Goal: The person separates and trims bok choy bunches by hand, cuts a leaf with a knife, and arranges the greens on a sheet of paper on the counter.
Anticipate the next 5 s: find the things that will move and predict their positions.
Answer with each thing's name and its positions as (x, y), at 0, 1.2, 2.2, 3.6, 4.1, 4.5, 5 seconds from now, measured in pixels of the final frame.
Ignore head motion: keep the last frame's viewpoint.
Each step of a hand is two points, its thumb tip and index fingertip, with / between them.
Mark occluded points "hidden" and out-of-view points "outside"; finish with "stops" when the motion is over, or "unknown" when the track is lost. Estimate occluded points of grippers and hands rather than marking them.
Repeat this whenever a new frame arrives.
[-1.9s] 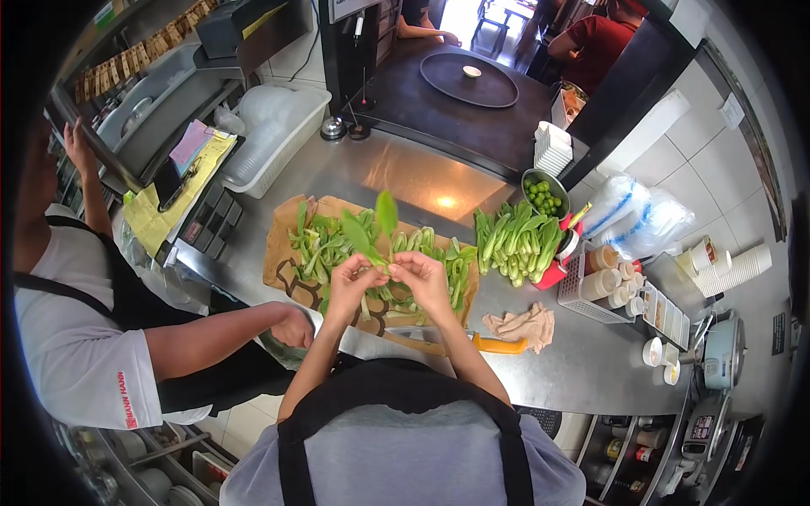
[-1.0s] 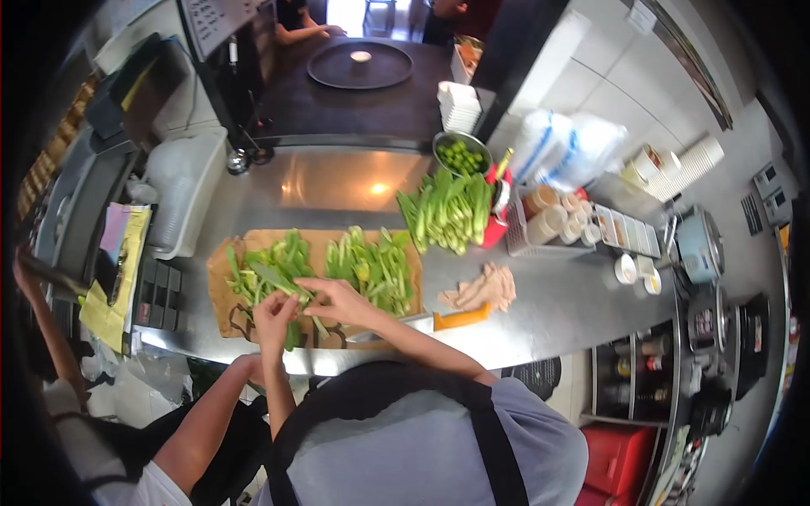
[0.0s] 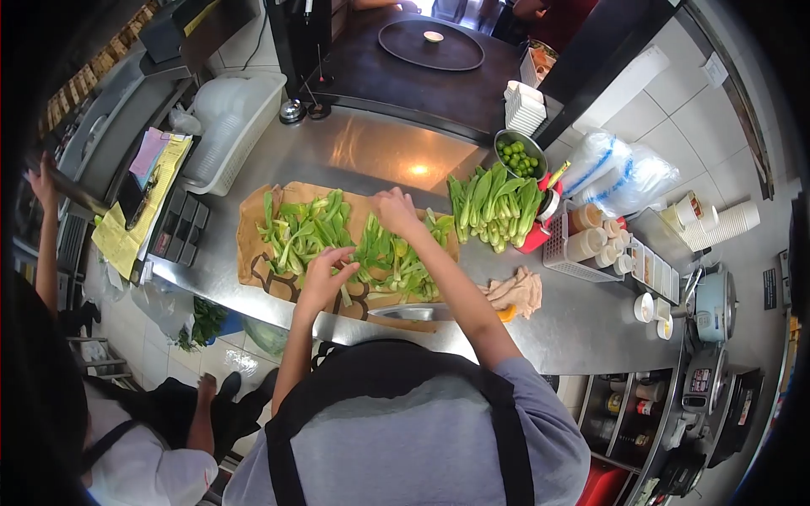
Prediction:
bok choy bunch: (377, 230) (332, 228) (328, 235) hidden hidden hidden hidden
bok choy bunch: hidden hidden hidden (383, 238) (336, 239) (321, 241) (314, 238)
left hand: (355, 267)/(351, 250) (341, 247)/(342, 248) (344, 254)/(342, 251) (369, 289)/(369, 279) (353, 250)/(354, 252) (336, 251)/(335, 257) (327, 247)/(328, 250)
right hand: (378, 212)/(373, 205) (357, 235)/(356, 237) (359, 241)/(357, 242) (379, 218)/(380, 203) (362, 252)/(366, 247) (358, 239)/(355, 238) (341, 245)/(339, 240)

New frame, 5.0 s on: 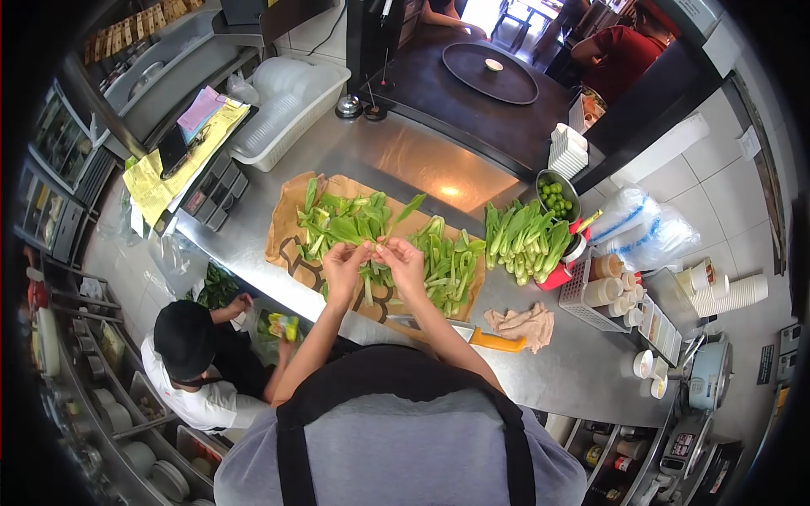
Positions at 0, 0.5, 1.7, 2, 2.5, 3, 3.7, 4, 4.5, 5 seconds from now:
bok choy bunch: (354, 233) (339, 243) hidden hidden hidden hidden hidden hidden hidden hidden
leafy bok choy bunch: hidden hidden (521, 214) (513, 223) (428, 237) (379, 225) (344, 241) (366, 229) (378, 223) (398, 203)
left hand: (365, 245)/(365, 248) (356, 256)/(355, 238) (334, 243)/(336, 234) (352, 252)/(355, 245) (382, 265)/(387, 259) (393, 242)/(395, 241) (350, 260)/(352, 260) (363, 255)/(364, 254) (371, 246)/(369, 250) (350, 237)/(351, 236)
right hand: (380, 246)/(378, 241) (387, 241)/(392, 229) (514, 235)/(523, 229) (503, 239)/(509, 233) (449, 224)/(445, 212) (401, 238)/(405, 231) (407, 236)/(410, 231) (373, 253)/(372, 253) (388, 235)/(388, 239) (411, 217)/(410, 223)

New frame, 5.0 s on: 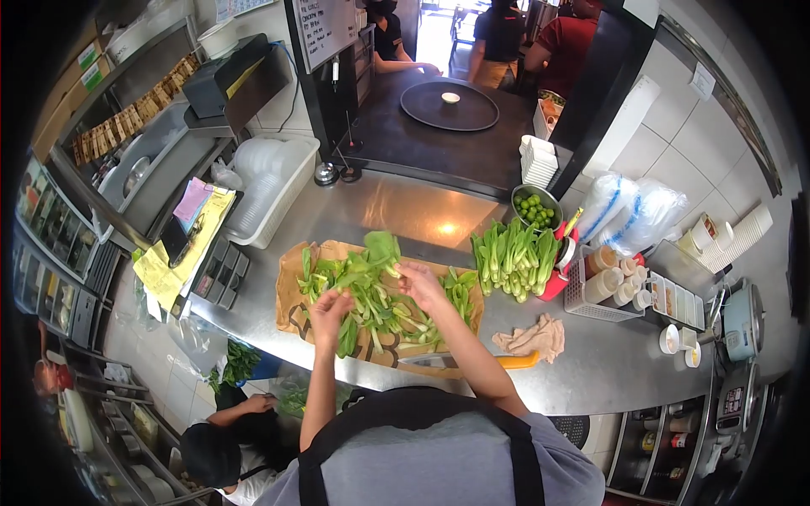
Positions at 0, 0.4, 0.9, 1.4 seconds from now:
leafy bok choy bunch: (382, 256) (398, 248) (368, 268) (362, 275)
left hand: (346, 295)/(347, 294) (315, 290)/(312, 286) (376, 290)/(368, 277) (365, 291)/(365, 286)
right hand: (396, 266)/(397, 271) (422, 251)/(419, 248) (388, 285)/(390, 277) (387, 294)/(388, 282)

